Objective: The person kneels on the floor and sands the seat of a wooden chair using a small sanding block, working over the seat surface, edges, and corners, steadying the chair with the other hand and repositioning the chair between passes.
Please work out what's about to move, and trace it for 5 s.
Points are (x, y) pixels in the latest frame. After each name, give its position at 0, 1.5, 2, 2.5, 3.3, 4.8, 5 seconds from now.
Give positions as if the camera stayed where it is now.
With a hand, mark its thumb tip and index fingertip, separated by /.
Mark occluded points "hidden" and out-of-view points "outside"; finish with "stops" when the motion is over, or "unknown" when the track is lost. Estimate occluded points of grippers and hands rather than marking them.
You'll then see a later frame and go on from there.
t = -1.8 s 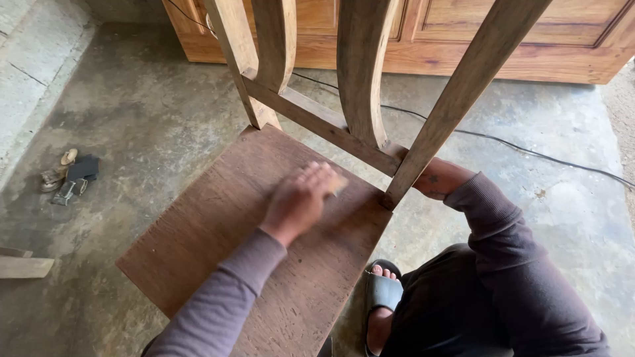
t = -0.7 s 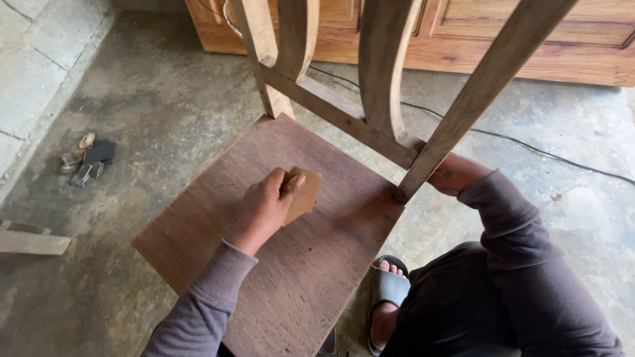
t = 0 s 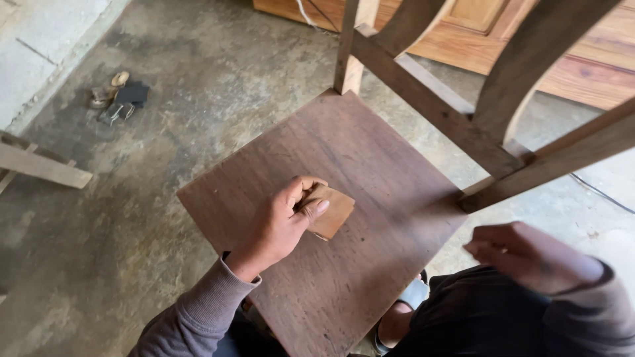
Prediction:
brown folded sandpaper: (329, 211) (485, 224) (497, 222) (494, 221) (471, 218) (549, 128) (545, 125)
grey-faced sanding pad: hidden hidden hidden hidden (203, 169) (318, 164) (287, 134)
right hand: (474, 253)/(470, 252) (500, 232)/(518, 239) (515, 229)/(531, 241) (507, 231)/(523, 237) (495, 225)/(507, 217) (544, 166)/(543, 149) (538, 165)/(541, 151)

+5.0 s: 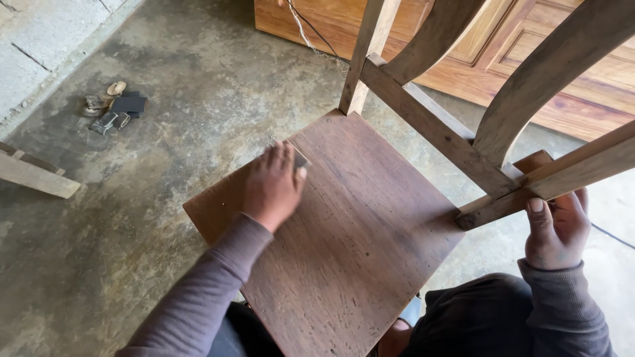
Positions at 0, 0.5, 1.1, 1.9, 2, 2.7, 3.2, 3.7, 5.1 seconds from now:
grey-faced sanding pad: (295, 159) (313, 173) (328, 200) (299, 177) (278, 161) (288, 155) (388, 237) (400, 231) (376, 170)
left hand: (304, 171)/(291, 148) (321, 185)/(313, 173) (328, 211)/(321, 191) (307, 195)/(296, 176) (292, 176)/(278, 155) (296, 167)/(284, 146) (379, 248)/(380, 231) (395, 247)/(394, 229) (376, 187)/(372, 167)

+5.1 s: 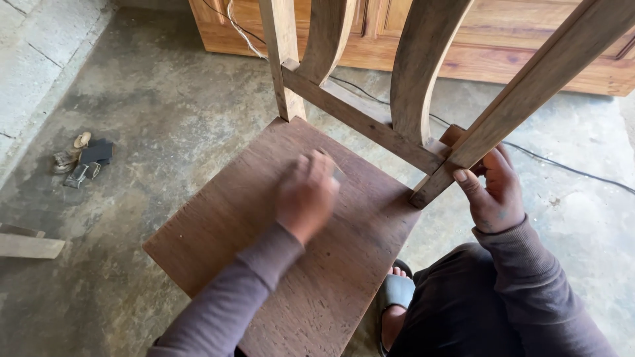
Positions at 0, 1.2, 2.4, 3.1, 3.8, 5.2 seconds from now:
grey-faced sanding pad: (327, 165) (261, 146) (351, 209) (329, 182) (321, 163) (330, 146)
left hand: (331, 181)/(323, 162) (270, 155)/(259, 140) (350, 230)/(354, 197) (330, 194)/(329, 166) (324, 172)/(321, 149) (337, 155)/(331, 132)

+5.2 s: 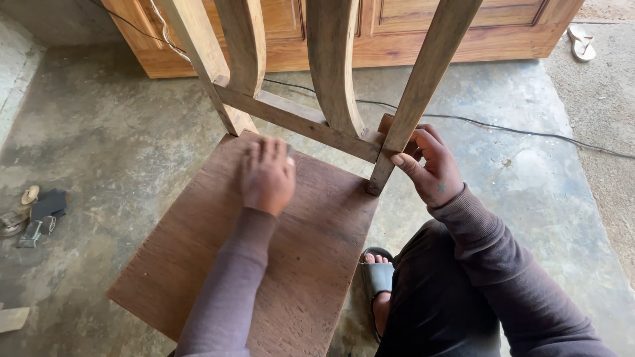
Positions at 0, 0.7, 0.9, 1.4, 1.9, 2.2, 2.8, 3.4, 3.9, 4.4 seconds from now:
brown folded sandpaper: (387, 124) (384, 123) (384, 123) (385, 124) (385, 124) (386, 125) (453, 192) (455, 192) (451, 194) (449, 195)
grey-faced sanding pad: (281, 151) (335, 175) (325, 167) (325, 166) (323, 174) (367, 216) (355, 201) (344, 192) (344, 192) (368, 199)
left hand: (289, 158)/(280, 137) (333, 183)/(327, 162) (336, 182)/(334, 159) (332, 175)/(323, 155) (328, 183)/(325, 162) (364, 224)/(364, 198) (362, 214)/(362, 193) (357, 209)/(355, 189) (356, 208)/(350, 184) (374, 214)/(366, 189)
right hand: (393, 158)/(395, 137) (391, 157)/(395, 137) (391, 157)/(394, 136) (392, 158)/(394, 136) (390, 159)/(394, 138) (398, 155)/(395, 137) (451, 174)/(449, 183) (446, 179)/(449, 194) (440, 180)/(446, 195) (437, 180)/(448, 197)

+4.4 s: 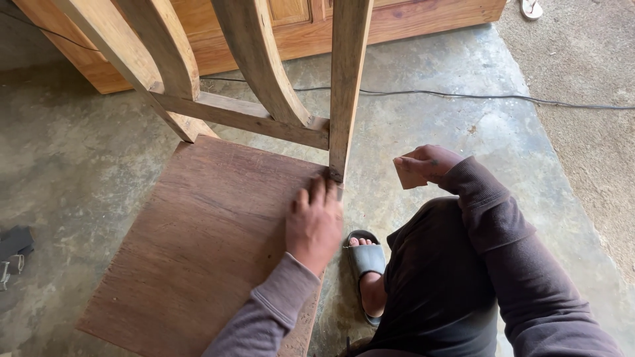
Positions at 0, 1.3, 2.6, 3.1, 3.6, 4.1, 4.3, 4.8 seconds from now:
grey-faced sanding pad: (328, 190) (318, 185) (299, 191) (326, 207) (319, 218) (309, 222) (268, 208) (263, 206)
left hand: (336, 205)/(325, 180) (335, 199)/(328, 182) (316, 209)/(311, 190) (335, 223)/(330, 203) (326, 238)/(320, 215) (315, 243)/(310, 221) (286, 225)/(278, 207) (281, 219)/(273, 202)

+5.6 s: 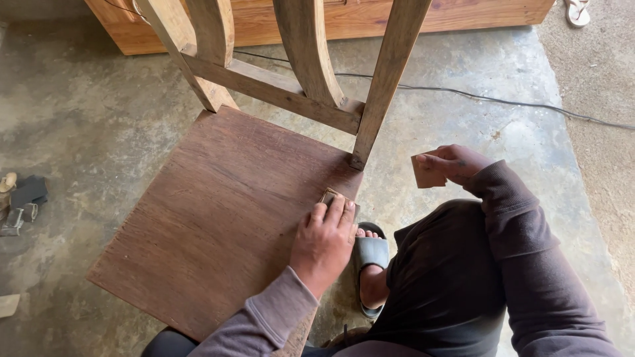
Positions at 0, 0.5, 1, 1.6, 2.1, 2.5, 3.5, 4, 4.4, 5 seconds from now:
grey-faced sanding pad: (341, 203) (346, 195) (344, 186) (326, 171) (327, 177) (348, 189) (317, 165) (310, 166) (346, 189) (292, 151)
left hand: (353, 224)/(346, 201) (357, 213)/(352, 193) (356, 202)/(349, 181) (342, 187)/(335, 174) (345, 196)/(337, 179) (354, 205)/(349, 176) (333, 184)/(318, 160) (328, 186)/(315, 163) (356, 211)/(347, 185) (307, 165)/(294, 144)

